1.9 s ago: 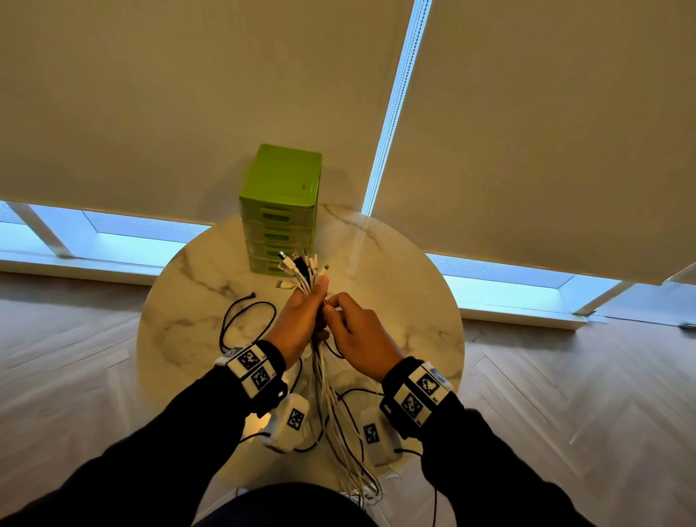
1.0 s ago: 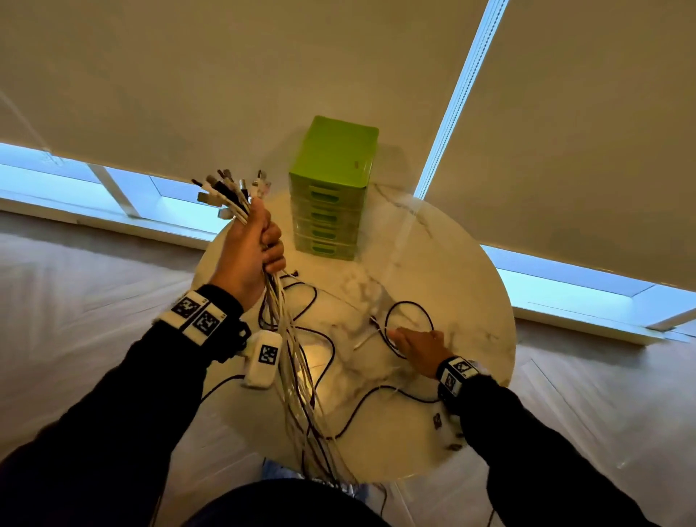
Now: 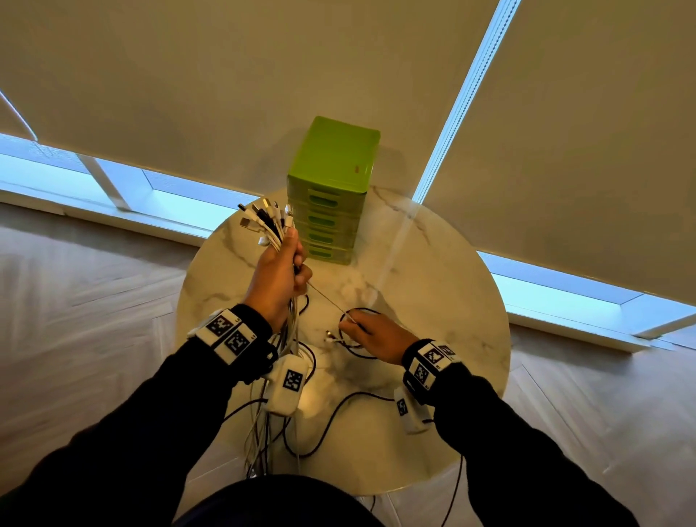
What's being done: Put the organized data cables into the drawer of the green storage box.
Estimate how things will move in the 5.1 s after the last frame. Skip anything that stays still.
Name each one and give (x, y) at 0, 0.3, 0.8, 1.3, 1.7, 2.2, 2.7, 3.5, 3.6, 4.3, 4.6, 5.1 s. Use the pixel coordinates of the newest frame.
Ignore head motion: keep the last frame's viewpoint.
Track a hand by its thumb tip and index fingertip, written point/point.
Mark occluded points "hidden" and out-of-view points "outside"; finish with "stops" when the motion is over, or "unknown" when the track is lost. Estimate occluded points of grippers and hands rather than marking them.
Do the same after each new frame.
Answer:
bundle of white and black data cables: (283, 255) (266, 247) (270, 253) (323, 267) (256, 252) (166, 262) outside outside outside (36, 298) (38, 310) (57, 310)
white data cable: (332, 304) (334, 296) (352, 237) (351, 286) (341, 268) (219, 285) (59, 297) (26, 436) (43, 437) hidden hidden hidden
left hand: (289, 228)/(299, 251) (277, 218)/(285, 245) (284, 230)/(288, 256) (349, 259)/(350, 268) (283, 234)/(280, 237) (197, 242)/(203, 247) outside outside outside (53, 280)/(56, 269) (54, 270)/(10, 231) (69, 276)/(41, 249)
right hand: (341, 323)/(355, 334) (352, 313)/(363, 325) (367, 296)/(373, 304) (355, 309)/(359, 319) (380, 313)/(381, 313) (210, 287)/(208, 291) (136, 351)/(148, 359) (102, 350)/(111, 366) (141, 390)/(160, 383) (44, 308)/(38, 314) (39, 321)/(52, 341) (62, 315)/(58, 324)

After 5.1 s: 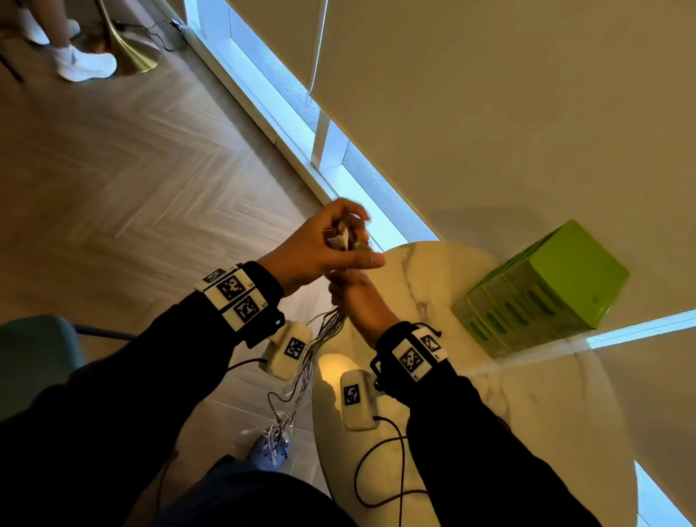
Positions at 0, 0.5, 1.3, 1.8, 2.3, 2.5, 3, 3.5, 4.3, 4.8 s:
bundle of white and black data cables: (339, 272) (344, 258) (361, 280) (343, 256) (354, 254) (353, 260) (440, 312) (467, 359) (466, 358) (426, 290)
black data cable: (359, 478) (359, 478) (359, 478) (359, 478) (359, 478) (359, 478) (359, 478) (362, 497) (402, 482) (402, 437)
left hand: (382, 263)/(370, 226) (327, 275)/(313, 278) (274, 284)/(268, 276) (337, 230)/(369, 249) (382, 240)/(362, 263) (385, 237)/(366, 255) (457, 317)/(440, 330) (485, 365)/(469, 383) (490, 352)/(483, 398) (447, 268)/(446, 302)
right hand: (327, 271)/(323, 276) (339, 253)/(356, 270) (382, 224)/(403, 234) (340, 271)/(348, 258) (320, 294)/(339, 312) (310, 302)/(332, 317) (439, 400)/(439, 409) (474, 466)/(476, 464) (471, 381)/(469, 385) (454, 415)/(446, 437)

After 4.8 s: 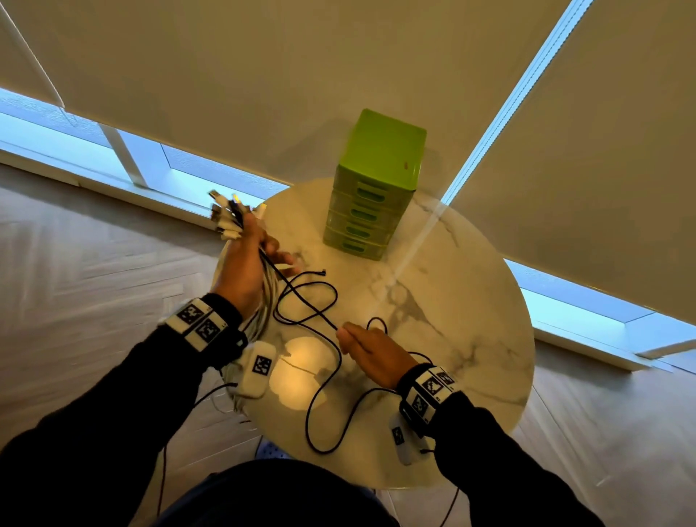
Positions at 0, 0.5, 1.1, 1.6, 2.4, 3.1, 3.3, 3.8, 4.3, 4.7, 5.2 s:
bundle of white and black data cables: (241, 244) (283, 239) (248, 222) (287, 232) (218, 198) (284, 233) (233, 214) (288, 227) (293, 250) (213, 220) (175, 233)
black data cable: (324, 375) (311, 354) (325, 334) (334, 304) (323, 288) (324, 272) (318, 277) (337, 281) (326, 282) (297, 259) (268, 215)
left hand: (249, 213)/(267, 244) (302, 228)/(303, 263) (255, 196)/(263, 222) (309, 220)/(309, 245) (230, 169)/(241, 187) (301, 220)/(313, 247) (247, 192)/(255, 208) (310, 220)/(321, 217) (319, 241)/(314, 265) (230, 199)/(231, 211) (208, 207)/(199, 234)
right hand: (340, 330)/(347, 351) (352, 256)/(352, 275) (324, 316)/(331, 338) (375, 250)/(376, 271) (365, 317)/(379, 341) (319, 276)/(326, 288) (352, 313)/(360, 321) (391, 247)/(392, 269) (315, 271)/(312, 272) (373, 313)/(379, 328) (322, 265)/(319, 271)

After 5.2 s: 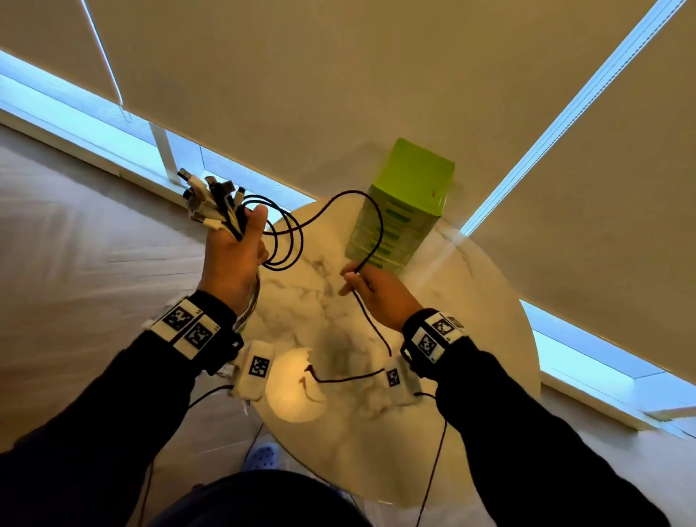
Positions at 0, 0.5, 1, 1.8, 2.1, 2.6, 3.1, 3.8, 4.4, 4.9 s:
bundle of white and black data cables: (228, 226) (42, 243) outside (51, 272) (91, 275) (84, 270) (34, 277) (39, 287) (87, 262) (95, 278)
black data cable: (310, 221) (162, 235) (95, 281) (158, 322) (151, 295) (131, 309) (145, 280) (141, 258) (144, 324) (147, 280)
left hand: (259, 207)/(248, 230) (78, 190)/(74, 208) (28, 231)/(6, 241) (64, 242)/(75, 268) (103, 245)/(113, 267) (91, 241)/(105, 255) (41, 239)/(59, 266) (29, 239)/(57, 265) (100, 230)/(123, 237) (77, 233)/(109, 242)
right hand: (348, 274)/(343, 279) (180, 329)/(179, 336) (130, 391)/(134, 375) (206, 354)/(222, 348) (120, 345)/(136, 311) (129, 317)/(129, 314) (169, 293)/(169, 302) (160, 274)/(157, 284) (108, 310)/(122, 263) (145, 280)/(153, 245)

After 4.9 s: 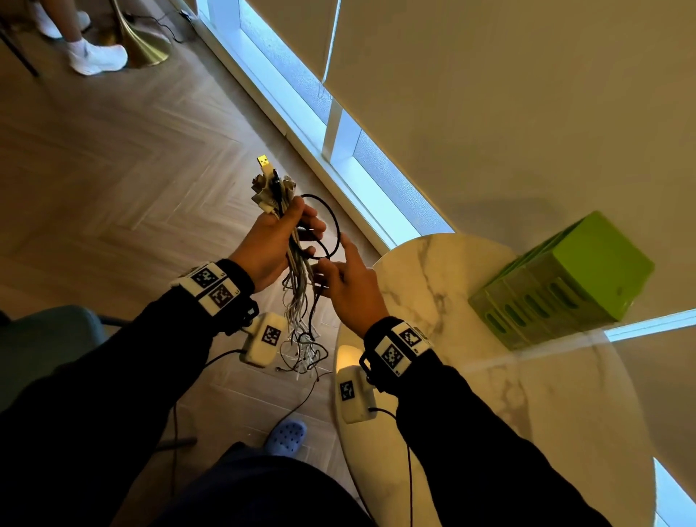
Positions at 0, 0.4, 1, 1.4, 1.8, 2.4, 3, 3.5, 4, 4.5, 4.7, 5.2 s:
bundle of white and black data cables: (291, 241) (279, 227) (331, 239) (341, 253) (374, 257) (393, 254) (459, 311) (526, 352) (580, 401) (569, 435) (551, 432) (550, 435)
black data cable: (324, 259) (351, 288) (312, 333) hidden hidden hidden hidden hidden hidden hidden hidden hidden
left hand: (297, 199)/(314, 216) (298, 192)/(293, 208) (369, 225)/(330, 179) (375, 223)/(362, 194) (390, 257)/(367, 165) (350, 268)/(344, 270) (378, 341)/(378, 315) (512, 388)/(493, 389) (515, 393)/(498, 404) (520, 439)/(497, 417) (524, 438)/(524, 407) (542, 448)/(532, 389)
right hand: (323, 258)/(338, 229) (329, 337)/(351, 304) (328, 255)/(323, 256) (328, 282)/(330, 279) (357, 250)/(358, 266) (399, 213)/(411, 242) (515, 242)/(536, 270) (547, 280)/(584, 315) (647, 339)/(658, 377) (567, 368)/(559, 389) (545, 383)/(525, 390) (548, 395)/(539, 442)

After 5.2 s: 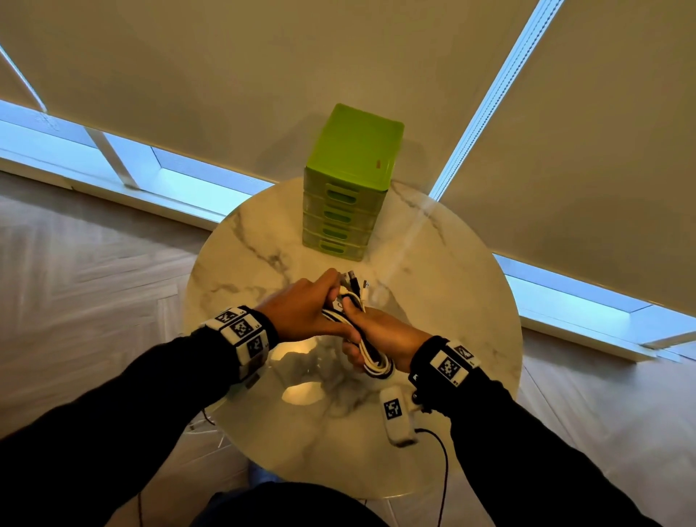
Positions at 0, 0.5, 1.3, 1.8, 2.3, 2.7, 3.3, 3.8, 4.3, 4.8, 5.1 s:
bundle of white and black data cables: (359, 326) (363, 302) (339, 314) (362, 296) (373, 277) (365, 306) (342, 326) (369, 307) (344, 326) (342, 309) (346, 305)
left hand: (358, 341)/(331, 298) (314, 311)/(311, 320) (332, 281)/(345, 268) (345, 328)/(336, 282) (348, 338)/(324, 342) (308, 372)/(310, 361) (339, 326)/(329, 310) (322, 303)/(312, 300) (322, 290)/(322, 269) (326, 277)/(330, 258) (329, 272)/(331, 251)
right hand: (341, 296)/(353, 339) (348, 291)/(342, 316) (310, 344)/(310, 328) (333, 297)/(331, 310) (351, 245)/(353, 271) (341, 280)/(355, 312) (317, 358)/(318, 340) (344, 332)/(339, 308) (308, 344)/(329, 336) (307, 334)/(320, 300) (323, 327)/(322, 301)

